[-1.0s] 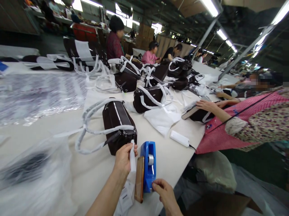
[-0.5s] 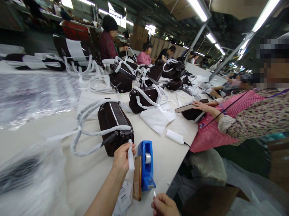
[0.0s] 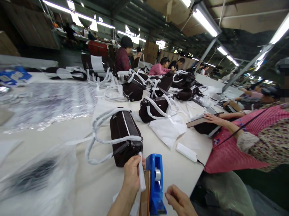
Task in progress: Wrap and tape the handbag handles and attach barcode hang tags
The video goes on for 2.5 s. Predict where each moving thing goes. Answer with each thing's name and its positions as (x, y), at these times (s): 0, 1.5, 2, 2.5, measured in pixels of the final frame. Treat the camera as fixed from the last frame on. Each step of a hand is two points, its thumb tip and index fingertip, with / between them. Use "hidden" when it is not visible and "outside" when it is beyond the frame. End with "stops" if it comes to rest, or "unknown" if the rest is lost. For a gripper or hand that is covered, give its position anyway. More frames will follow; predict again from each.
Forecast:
right hand: (164, 188)/(167, 195) (143, 153)/(146, 154) (149, 152)/(146, 149) (144, 157)/(144, 153)

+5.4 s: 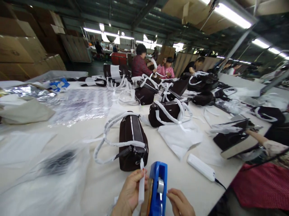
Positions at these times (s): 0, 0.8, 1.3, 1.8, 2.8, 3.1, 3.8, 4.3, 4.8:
dark brown handbag with white-wrapped handles: (133, 142) (115, 147) (117, 145) stops
white barcode hang tag with string: hidden hidden hidden hidden outside outside outside (117, 212) (124, 187)
left hand: (146, 172)/(146, 173) (79, 168)/(76, 160) outside/(110, 210) (107, 213)/outside outside outside outside (118, 202)/(112, 199) (104, 154)/(114, 149)

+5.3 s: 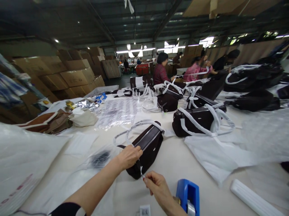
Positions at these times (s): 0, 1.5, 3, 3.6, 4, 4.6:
white barcode hang tag with string: (144, 179) (144, 172) (141, 168) (140, 167) hidden hidden
left hand: (135, 155)/(139, 156) (137, 159)/(140, 161) (130, 156)/(131, 159) (133, 150)/(133, 153) (136, 150)/(135, 153) (136, 162)/(139, 162)
right hand: (145, 178)/(146, 184) (144, 168)/(142, 173) (139, 167)/(141, 164) (137, 167)/(139, 163) stops

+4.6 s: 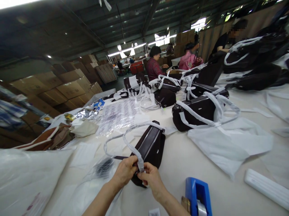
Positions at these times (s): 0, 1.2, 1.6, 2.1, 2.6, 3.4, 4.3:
white barcode hang tag with string: hidden (145, 181) (143, 182) (142, 184) (142, 184) (145, 181) (147, 195)
left hand: (136, 168)/(139, 168) (135, 191)/(137, 197) (137, 192)/(138, 197) (137, 192)/(139, 199) (136, 187)/(137, 191) (138, 187)/(138, 189) (139, 203)/(143, 208)
right hand: (138, 175)/(139, 170) (141, 183)/(142, 190) (137, 182)/(141, 189) (135, 184)/(140, 190) (137, 183)/(142, 189) (145, 182)/(148, 178) (146, 203)/(146, 199)

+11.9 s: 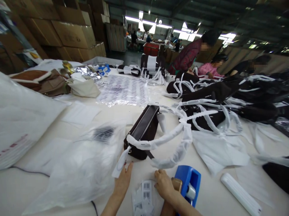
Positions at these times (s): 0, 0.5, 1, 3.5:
left hand: (130, 163)/(129, 159) (141, 183)/(145, 178) (138, 184)/(141, 185) (126, 138)/(118, 134)
right hand: (159, 183)/(154, 178) (162, 183)/(157, 180) (158, 183)/(156, 184) unknown

